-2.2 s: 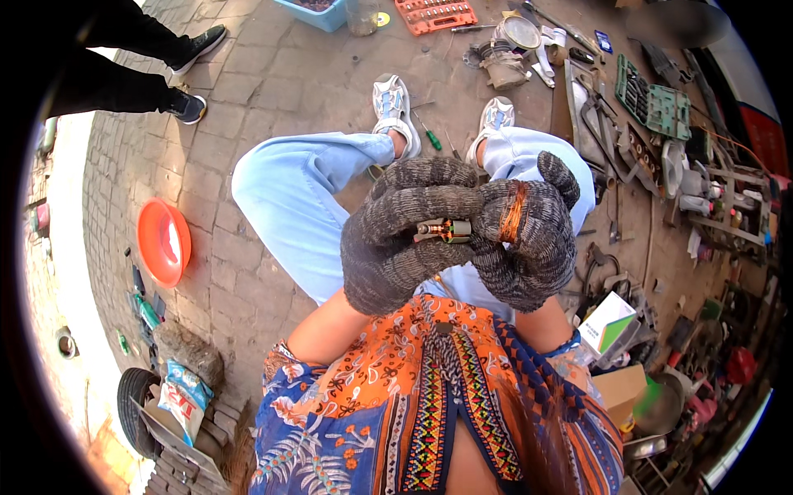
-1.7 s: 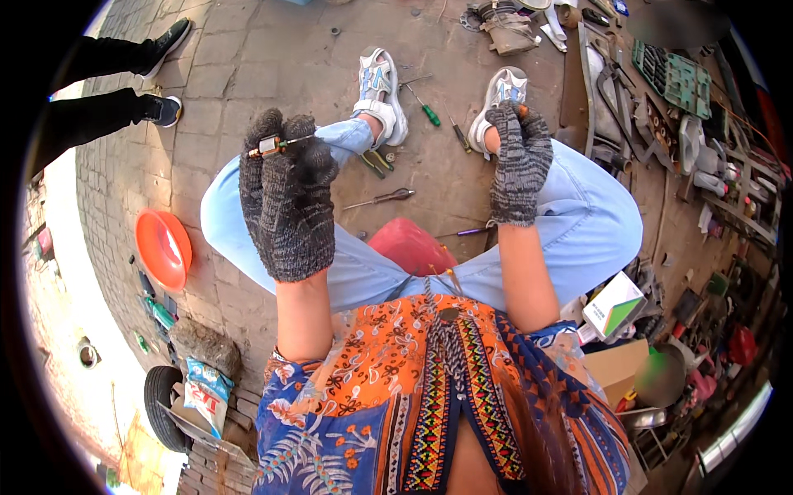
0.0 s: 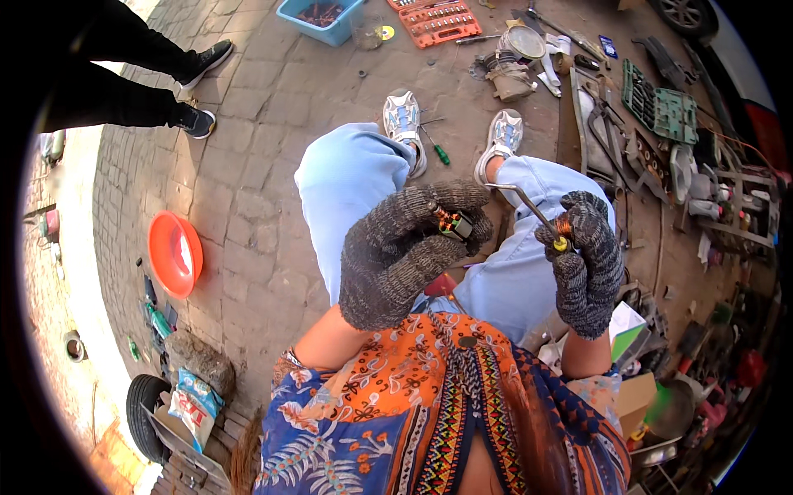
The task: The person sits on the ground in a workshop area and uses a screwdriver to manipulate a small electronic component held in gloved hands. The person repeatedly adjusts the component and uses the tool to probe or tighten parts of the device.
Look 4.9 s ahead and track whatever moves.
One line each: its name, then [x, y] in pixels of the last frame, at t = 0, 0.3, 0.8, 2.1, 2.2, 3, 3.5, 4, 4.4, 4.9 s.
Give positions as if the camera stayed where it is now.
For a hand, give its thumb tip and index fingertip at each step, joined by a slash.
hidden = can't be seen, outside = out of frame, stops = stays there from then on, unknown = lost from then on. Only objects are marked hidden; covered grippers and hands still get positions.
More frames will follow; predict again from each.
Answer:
small motor armature: [456, 225] [488, 260] [495, 265] [499, 271] [501, 270] [509, 256] [509, 238] [495, 219] [512, 224] [520, 196]
coil of copper wire: [564, 226] [582, 265] [593, 276] [537, 273] [539, 271] [544, 216] [557, 211] [550, 222] [557, 207] [589, 174]
bent screwdriver with black and yellow handle: [558, 240] [573, 287] [585, 296] [536, 289] [539, 289] [555, 222] [579, 216] [574, 229] [581, 216] [611, 182]
left hand: [455, 244]/[462, 193] [493, 272]/[497, 215] [508, 293]/[520, 228] [509, 297]/[522, 228] [513, 295]/[519, 227] [520, 279]/[516, 201] [513, 261]/[511, 199] [504, 247]/[491, 188] [508, 251]/[500, 196] [483, 229]/[481, 184]
right hand: [542, 260]/[558, 219] [568, 291]/[576, 258] [574, 314]/[594, 261] [529, 303]/[535, 269] [532, 302]/[536, 267] [519, 261]/[533, 217] [540, 231]/[539, 212] [530, 247]/[537, 224] [538, 231]/[542, 209] [571, 193]/[571, 172]

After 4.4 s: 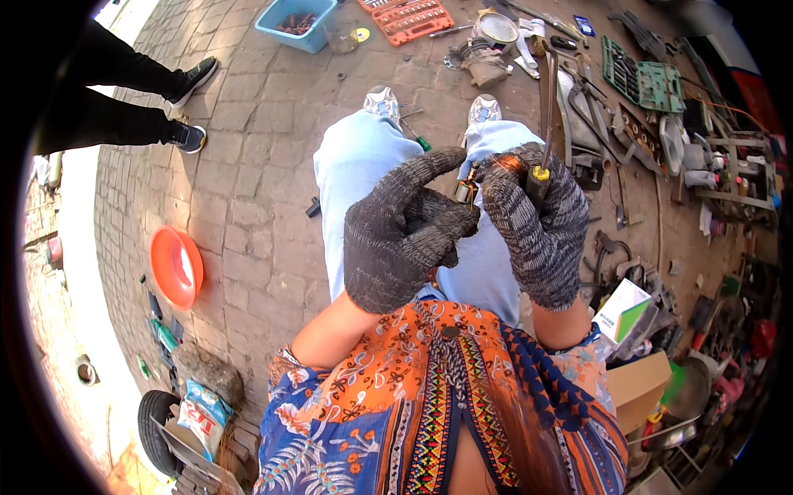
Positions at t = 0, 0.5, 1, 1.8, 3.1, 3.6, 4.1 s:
small motor armature: [467, 189] [470, 159] hidden hidden hidden hidden hidden
coil of copper wire: [508, 163] [540, 126] [501, 136] [451, 193] hidden [452, 184] [475, 160]
bent screwdriver with black and yellow handle: [540, 172] [568, 133] [524, 138] [448, 175] stops
left hand: [465, 217]/[452, 163] [442, 200]/[434, 154] [447, 154]/[455, 133] [395, 142]/[394, 137] [424, 206]/[435, 193] [446, 190]/[449, 159] [443, 200]/[443, 188]
right hand: [489, 189]/[494, 168] [522, 148]/[522, 128] [479, 154]/[483, 148] [459, 173]/[447, 182] [431, 202]/[419, 180] [456, 200]/[439, 176] [472, 176]/[475, 159]

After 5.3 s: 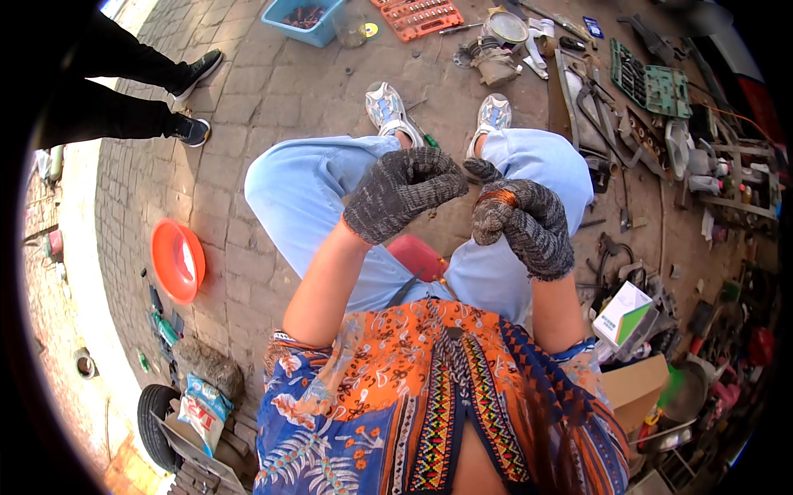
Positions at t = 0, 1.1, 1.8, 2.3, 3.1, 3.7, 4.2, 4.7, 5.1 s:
coil of copper wire: [499, 197] [519, 172] [500, 126] [485, 168] [535, 130] [495, 170] [513, 184] [536, 120] [523, 117]
left hand: [452, 187]/[456, 182] [458, 187]/[465, 178] [457, 164]/[464, 152] [458, 163]/[466, 151] [453, 158]/[462, 150] [449, 161]/[458, 150] [450, 159]/[460, 148] [455, 168]/[465, 160] [451, 165]/[462, 154]
right hand: [500, 221]/[489, 195] [560, 224]/[519, 158] [495, 189]/[512, 132] [483, 199]/[486, 152] [506, 182]/[504, 143] [564, 173]/[515, 148] [575, 190]/[514, 142] [556, 168]/[527, 135] [538, 166]/[509, 123]

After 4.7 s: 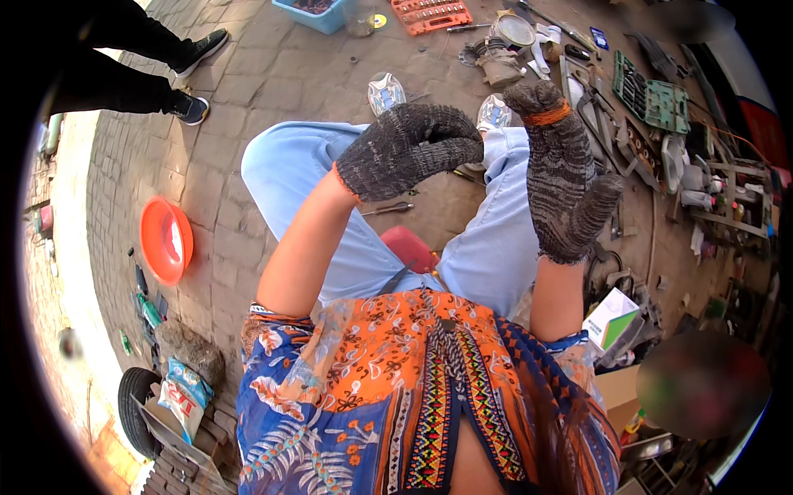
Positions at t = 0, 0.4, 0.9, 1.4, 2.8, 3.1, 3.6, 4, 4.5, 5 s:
small motor armature: hidden hidden [477, 180] [476, 163] [482, 164] [432, 152] hidden hidden hidden hidden
coil of copper wire: [548, 116] [535, 112] [542, 152] [552, 184] [554, 173] [578, 166] [567, 168] [555, 175] [552, 158] [552, 141]
left hand: [466, 156]/[475, 150] [462, 153]/[472, 144] [486, 197]/[502, 148] [479, 186]/[484, 129] [479, 177]/[483, 136] [446, 168]/[447, 124] [491, 208]/[495, 167] [500, 182]/[514, 153] [504, 190]/[510, 167] [502, 216]/[505, 204]
right hand: [565, 164]/[538, 130] [548, 160]/[520, 118] [573, 166]/[548, 152] [588, 210]/[556, 170] [591, 169]/[578, 169] [610, 162]/[601, 186] [600, 167]/[588, 187] [589, 170]/[573, 178] [583, 180]/[565, 153] [571, 160]/[552, 139]

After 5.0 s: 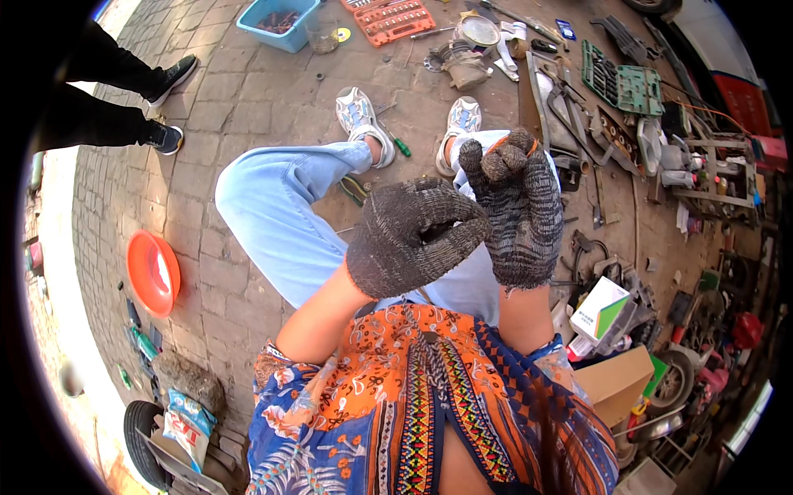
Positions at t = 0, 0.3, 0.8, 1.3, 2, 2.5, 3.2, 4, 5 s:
small motor armature: hidden hidden hidden hidden hidden [425, 173] [403, 182] [420, 205] [428, 219]
coil of copper wire: [513, 144] [485, 163] [484, 150] [492, 142] [469, 171] [513, 153] [467, 192] [459, 209] [497, 178]
left hand: [466, 227]/[469, 214] [406, 154]/[407, 125] [455, 189]/[453, 168] [433, 203]/[436, 168] [456, 194]/[453, 143] [432, 195]/[440, 135] [409, 205]/[417, 140] [423, 225]/[435, 183] [435, 241]/[447, 202]
right hand: [534, 160]/[513, 142] [527, 174]/[506, 153] [528, 164]/[503, 141] [519, 157]/[495, 133] [490, 170]/[460, 149] [539, 171]/[517, 146] [436, 231]/[458, 190] [445, 228]/[459, 207] [478, 197]/[489, 174]

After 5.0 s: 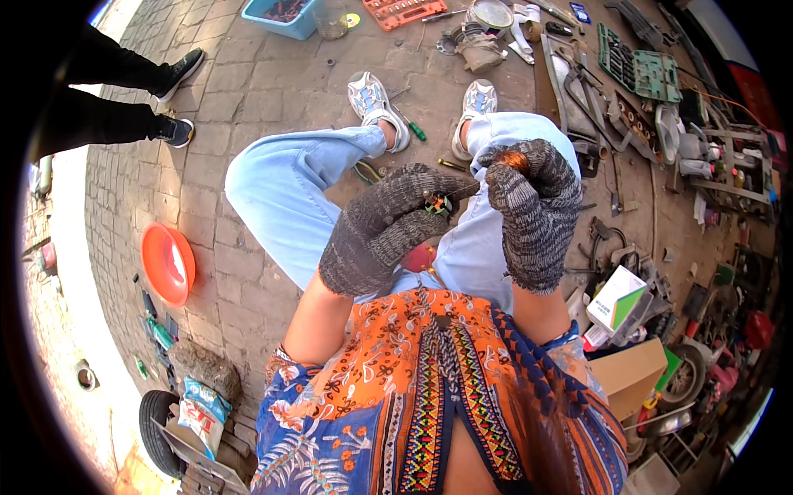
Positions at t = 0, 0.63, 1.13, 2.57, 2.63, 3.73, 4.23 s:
small motor armature: [439, 204] [428, 183] hidden hidden hidden hidden hidden
coil of copper wire: [511, 161] [511, 169] [512, 151] [472, 145] [472, 144] [481, 136] [469, 135]
left hand: [445, 227]/[458, 187] [425, 195]/[425, 164] [457, 195]/[466, 160] [421, 186]/[439, 156] [422, 182]/[441, 146] [417, 190]/[429, 165] [410, 189]/[423, 169]
right hand: [491, 181]/[502, 157] [491, 187]/[506, 153] [499, 173]/[505, 149] [527, 139]/[506, 135] [527, 137]/[504, 133] [485, 155]/[462, 126] [465, 159]/[452, 130]

